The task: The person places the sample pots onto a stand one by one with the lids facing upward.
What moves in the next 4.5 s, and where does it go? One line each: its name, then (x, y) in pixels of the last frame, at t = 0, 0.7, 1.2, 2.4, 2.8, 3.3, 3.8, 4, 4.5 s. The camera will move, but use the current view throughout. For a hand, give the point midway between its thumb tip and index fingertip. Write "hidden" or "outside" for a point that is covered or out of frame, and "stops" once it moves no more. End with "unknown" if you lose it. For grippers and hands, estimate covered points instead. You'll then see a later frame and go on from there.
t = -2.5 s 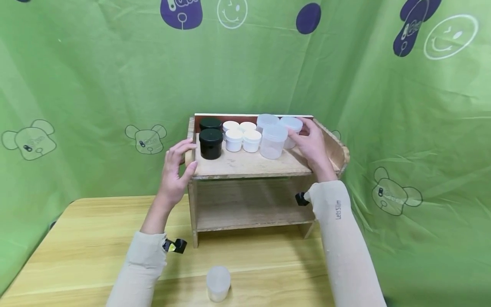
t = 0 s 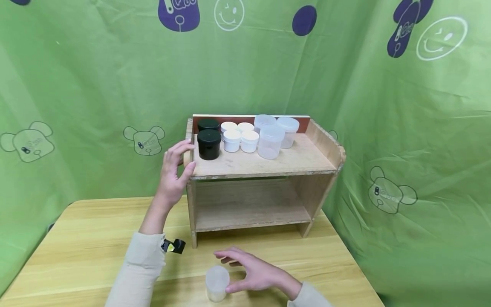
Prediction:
translucent plastic sample pot: (217, 283) (218, 284) (220, 272) (249, 203) (266, 185) (292, 157) (306, 139) (305, 140) (298, 140)
right hand: (233, 269) (227, 278) (230, 266) (261, 196) (279, 175) (307, 148) (322, 130) (319, 130) (314, 130)

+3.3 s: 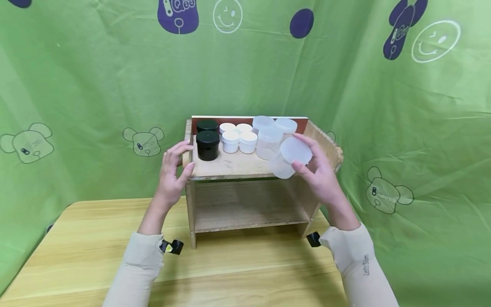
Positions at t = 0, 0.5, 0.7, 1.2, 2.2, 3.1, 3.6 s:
translucent plastic sample pot: (290, 157) (304, 140) (303, 140) (296, 141) (292, 145) stops
right hand: (305, 149) (320, 131) (317, 130) (312, 131) (304, 134) (307, 133) (309, 137)

